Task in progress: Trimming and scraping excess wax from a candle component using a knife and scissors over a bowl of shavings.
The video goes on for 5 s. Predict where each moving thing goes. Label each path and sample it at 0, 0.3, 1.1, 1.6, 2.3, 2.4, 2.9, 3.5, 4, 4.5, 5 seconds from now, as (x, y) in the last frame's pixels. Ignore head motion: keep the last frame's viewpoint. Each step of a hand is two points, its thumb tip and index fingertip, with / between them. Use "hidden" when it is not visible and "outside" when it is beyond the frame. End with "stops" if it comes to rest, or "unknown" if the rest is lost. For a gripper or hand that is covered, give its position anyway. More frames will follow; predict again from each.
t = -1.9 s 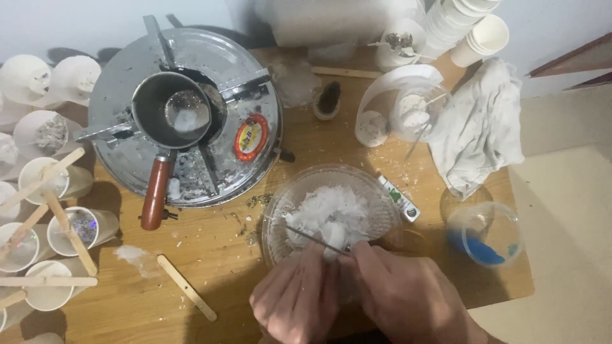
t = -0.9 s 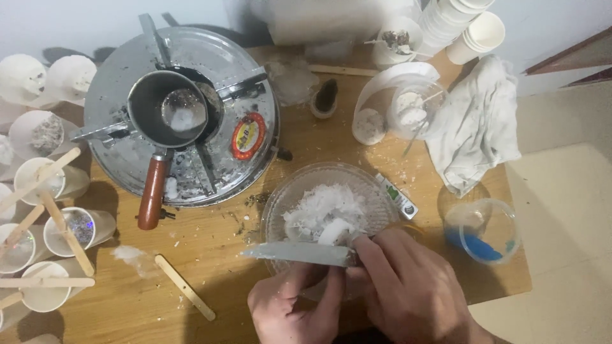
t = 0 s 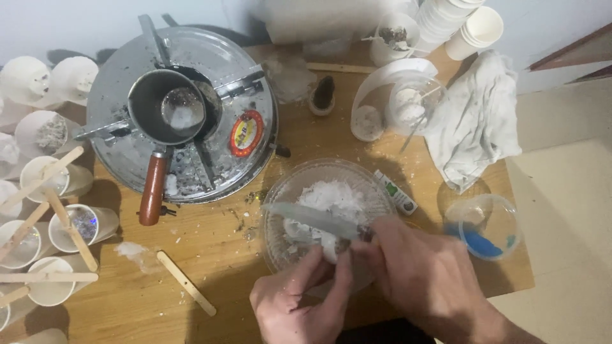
knife with yellow handle: (333, 225) (325, 245) (324, 246) (334, 218) (324, 240) (324, 236) (324, 243) (321, 233) (323, 246) (321, 237) (324, 227)
white wax disc with wick: (331, 243) (330, 229) (330, 229) (328, 237) (331, 225) (330, 223) (329, 226) (328, 225) (329, 229) (329, 227) (323, 242)
left hand: (346, 251)/(340, 272) (336, 256)/(335, 261) (334, 253)/(331, 269) (341, 247)/(335, 264) (334, 247)/(333, 261) (333, 247)/(333, 264) (334, 246)/(333, 260) (330, 246)/(331, 258) (333, 254)/(329, 255) (332, 252)/(323, 247) (335, 248)/(323, 241)
right hand: (361, 247)/(382, 255) (355, 264)/(382, 268) (356, 264)/(379, 269) (366, 240)/(385, 247) (356, 257)/(382, 264) (355, 254)/(380, 261) (358, 258)/(379, 261) (351, 252)/(376, 258) (357, 262)/(375, 269) (352, 258)/(376, 264) (351, 249)/(369, 256)

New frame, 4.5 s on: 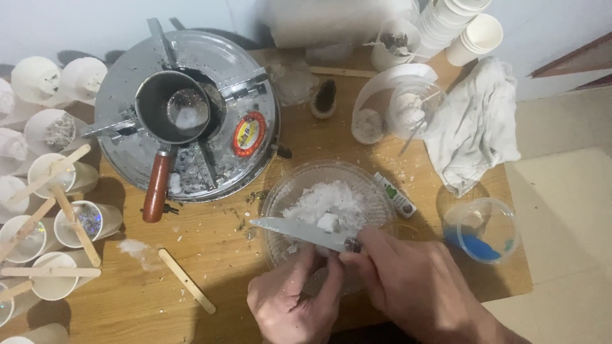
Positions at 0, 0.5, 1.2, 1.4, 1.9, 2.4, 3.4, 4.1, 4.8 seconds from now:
knife with yellow handle: (319, 237) (323, 227) (313, 235) (307, 230) (311, 251) (311, 238) (310, 242) (303, 227) (317, 232)
white wax disc with wick: (327, 227) (320, 242) (321, 228) (315, 245) (317, 234) (321, 230) (320, 230) (315, 244) (315, 244)
left hand: (330, 252)/(321, 247) (333, 248)/(320, 239) (328, 252)/(310, 246) (325, 254)/(308, 248) (320, 257)/(323, 266) (321, 251)/(317, 256) (323, 253)/(317, 255) (327, 251)/(304, 244) (323, 244)/(319, 247)
right hand: (349, 258)/(373, 264) (349, 249)/(367, 256) (341, 256)/(366, 262) (334, 252)/(359, 256) (340, 267)/(364, 272) (338, 261)/(365, 266) (338, 264)/(364, 268) (333, 249)/(355, 255) (346, 255)/(366, 262)

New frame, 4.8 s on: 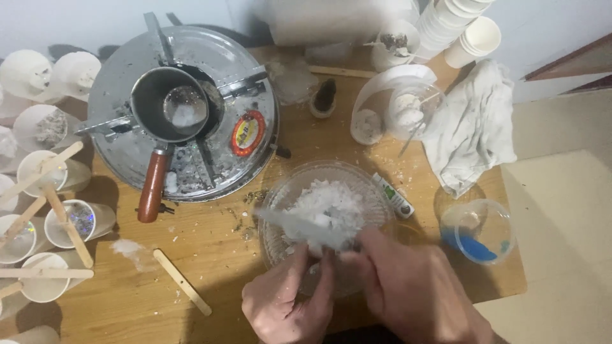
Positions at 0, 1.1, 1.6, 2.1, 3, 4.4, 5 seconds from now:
knife with yellow handle: (318, 233) (307, 222) (304, 217) (321, 239) (321, 218) (308, 226) (303, 220)
white wax disc with wick: (317, 246) (319, 243) (319, 242) (320, 228) (325, 243) (316, 243) (312, 241)
left hand: (324, 245)/(320, 248) (330, 250)/(315, 243) (327, 246)/(317, 243) (326, 248)/(316, 248) (335, 251)/(318, 243) (325, 247)/(311, 240) (325, 244)/(307, 241)
right hand: (347, 256)/(367, 263) (332, 246)/(351, 248) (326, 239)/(343, 244) (350, 262)/(370, 268) (343, 244)/(363, 254) (329, 247)/(353, 253) (325, 242)/(347, 250)

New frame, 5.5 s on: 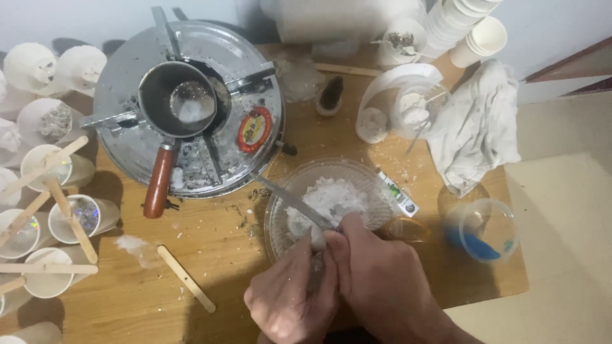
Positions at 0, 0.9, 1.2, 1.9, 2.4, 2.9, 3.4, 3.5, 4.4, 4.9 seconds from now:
knife with yellow handle: (309, 211) (318, 208) (339, 204) (316, 246) (315, 236) (303, 225) (305, 224) (305, 224) (341, 209) (392, 178)
white wax disc with wick: (318, 238) (320, 244) (334, 244) (328, 231) (325, 222) (320, 236) (323, 239) (324, 239) (324, 224) (345, 234)
left hand: (327, 235)/(314, 230) (341, 246)/(312, 244) (344, 254)/(329, 247) (324, 251)/(320, 249) (324, 250)/(313, 240) (321, 244)/(309, 239) (325, 244)/(314, 243) (328, 243)/(316, 243) (331, 230)/(324, 235) (345, 250)/(340, 233)
right hand: (332, 236)/(349, 248) (336, 233)/(348, 243) (359, 229)/(366, 242) (350, 269)/(365, 270) (339, 254)/(366, 255) (333, 244)/(357, 244) (332, 242)/(354, 246) (331, 241)/(355, 247) (357, 216)/(356, 237) (372, 221)/(366, 224)

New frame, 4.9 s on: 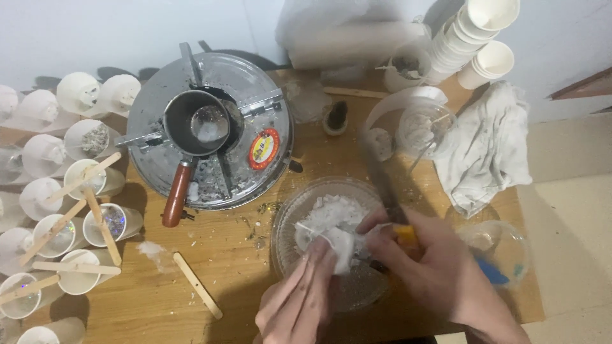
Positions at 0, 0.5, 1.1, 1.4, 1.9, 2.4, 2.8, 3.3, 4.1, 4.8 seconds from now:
knife with yellow handle: (389, 198) (366, 198) (353, 179) (352, 168) (330, 226) (350, 265) (345, 265) (349, 262) (356, 231) (339, 267)
white wax disc with wick: (337, 250) (338, 246) (327, 226) (339, 207) (341, 199) (337, 230) (341, 241) (349, 245) (353, 259) (342, 245)
left hand: (337, 265)/(332, 249) (342, 260)/(300, 234) (279, 200)/(341, 195) (322, 177)/(359, 186) (320, 172)/(355, 186) (311, 207)/(328, 221) (313, 216)/(316, 222) (321, 224)/(327, 251) (330, 235)/(329, 261) (316, 223)/(321, 251)
right hand: (368, 238)/(364, 241) (352, 238)/(356, 259) (342, 216)/(352, 227) (343, 199)/(364, 236) (379, 211)/(357, 180) (371, 282)/(381, 273) (372, 284)/(391, 284) (376, 283)/(396, 286) (379, 252)/(391, 265) (368, 284)/(386, 289)

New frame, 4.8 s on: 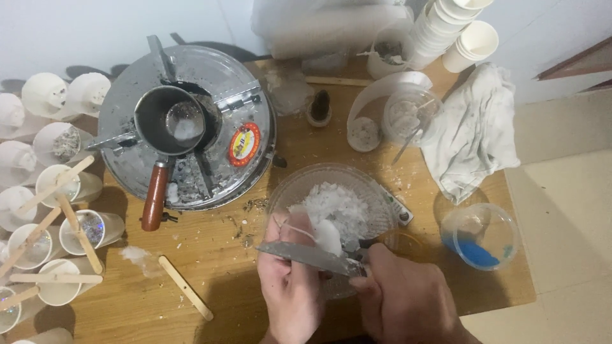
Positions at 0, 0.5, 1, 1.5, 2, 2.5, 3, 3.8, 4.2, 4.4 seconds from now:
knife with yellow handle: (327, 261) (315, 247) (308, 235) (379, 192) (365, 185) (352, 193) (346, 182) (369, 175) (374, 182) (361, 186)
white wax disc with wick: (326, 240) (326, 236) (324, 230) (342, 233) (333, 220) (329, 218) (328, 217) (335, 214) (341, 218) (337, 222)
left hand: (299, 219)/(305, 247) (297, 225)/(305, 260) (295, 229)/(304, 246) (311, 224)/(319, 228) (310, 217)/(329, 239) (311, 202)/(313, 245) (312, 192)/(332, 244) (312, 199)/(351, 229) (333, 235)/(336, 219) (329, 236)/(326, 212)
right hand: (357, 277)/(376, 281) (349, 268)/(366, 273) (344, 254)/(356, 265) (354, 230)/(357, 244) (347, 207)/(362, 238) (330, 202)/(355, 244) (328, 208)/(359, 246) (346, 199)/(371, 243) (362, 208)/(366, 239) (360, 212)/(364, 244)

